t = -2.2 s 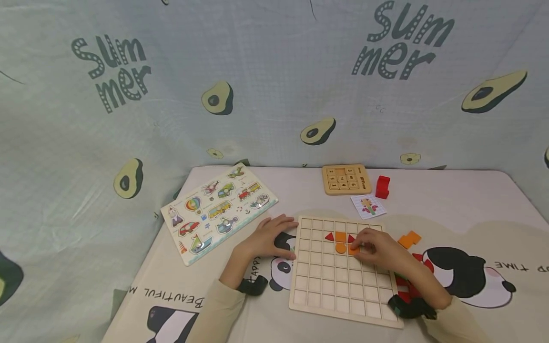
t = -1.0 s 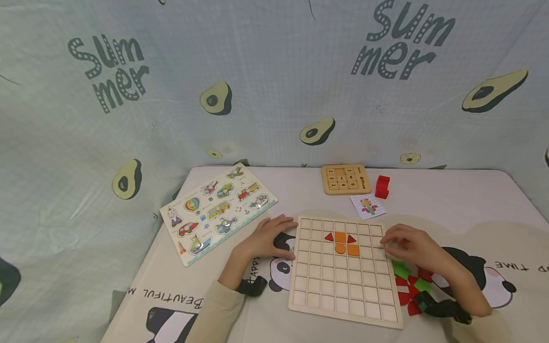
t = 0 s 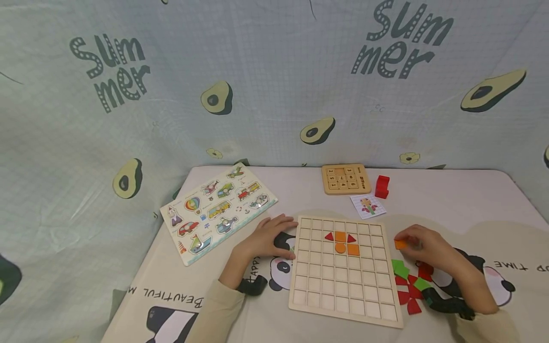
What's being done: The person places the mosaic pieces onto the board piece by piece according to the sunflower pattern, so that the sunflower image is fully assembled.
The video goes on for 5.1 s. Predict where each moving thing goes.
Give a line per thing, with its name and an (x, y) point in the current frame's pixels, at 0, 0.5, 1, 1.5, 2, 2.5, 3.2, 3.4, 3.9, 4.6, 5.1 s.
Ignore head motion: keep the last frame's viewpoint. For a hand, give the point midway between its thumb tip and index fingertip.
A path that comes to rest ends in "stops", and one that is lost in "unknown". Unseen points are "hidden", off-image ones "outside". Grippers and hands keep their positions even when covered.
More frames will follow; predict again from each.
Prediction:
orange square tile: (401, 244) (400, 245) (396, 245) (377, 252) (353, 253) (338, 250) (330, 247) stops
right hand: (395, 247) (393, 247) (386, 248) (368, 254) (345, 256) (332, 252) (325, 250) (325, 250) (324, 251) (334, 251) (357, 246)

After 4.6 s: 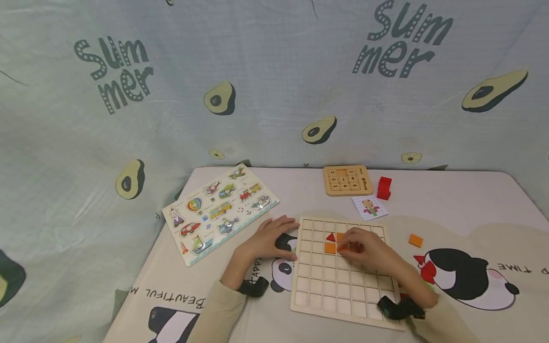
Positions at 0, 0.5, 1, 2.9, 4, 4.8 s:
orange square tile: (415, 240) (415, 240) hidden (405, 243) (364, 257) (343, 261)
right hand: (336, 252) (359, 247) (386, 244) (396, 242) (353, 260) (339, 264)

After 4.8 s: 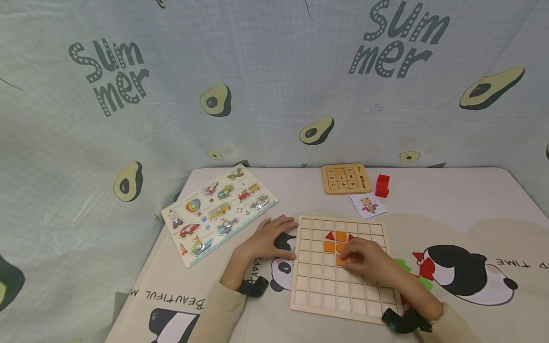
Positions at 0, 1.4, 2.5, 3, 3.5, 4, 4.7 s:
red triangle tile: hidden (413, 280) (413, 278) (414, 276) (414, 274) (410, 270) (385, 267)
right hand: (338, 263) (384, 263) (406, 279) (405, 278) (406, 278) (402, 273) (375, 271)

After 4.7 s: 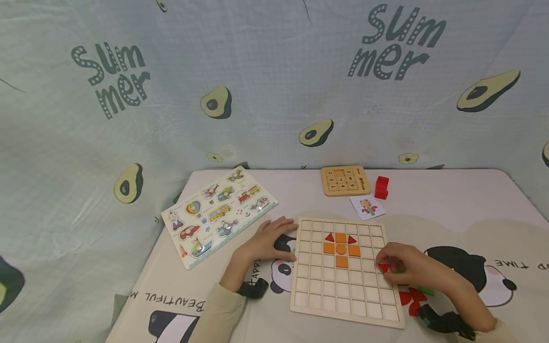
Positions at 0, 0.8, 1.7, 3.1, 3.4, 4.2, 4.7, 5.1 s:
red triangle tile: (384, 268) (359, 262) (352, 263) stops
right hand: (375, 272) (353, 266) (348, 265) (372, 258) (387, 257) (410, 258) (413, 258) (408, 257)

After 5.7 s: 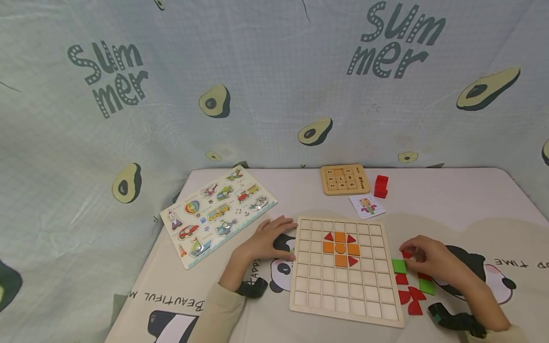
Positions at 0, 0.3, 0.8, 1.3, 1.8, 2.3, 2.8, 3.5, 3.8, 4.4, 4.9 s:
red triangle tile: (407, 254) (407, 253) (394, 253) (371, 258) (349, 260) (336, 260) (329, 262) stops
right hand: (398, 258) (396, 257) (385, 257) (361, 261) (341, 263) (329, 263) (328, 267) (325, 263) (325, 264) (324, 261) (330, 260)

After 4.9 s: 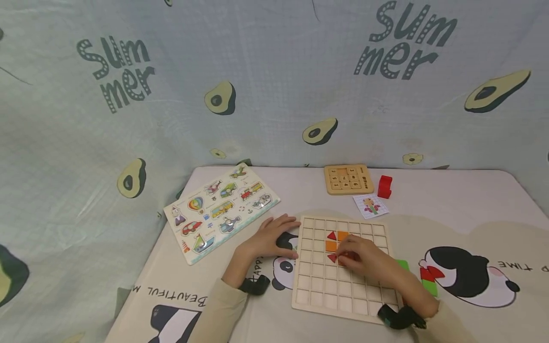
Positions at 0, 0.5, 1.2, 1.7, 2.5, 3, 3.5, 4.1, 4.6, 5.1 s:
green square tile: (402, 265) hidden hidden hidden (402, 267) (403, 266) (396, 267) (378, 273) (358, 276) (352, 277)
right hand: (333, 260) (351, 260) (352, 261) (369, 262) (392, 268) (394, 268) (386, 268) (366, 277) (347, 280) (344, 280)

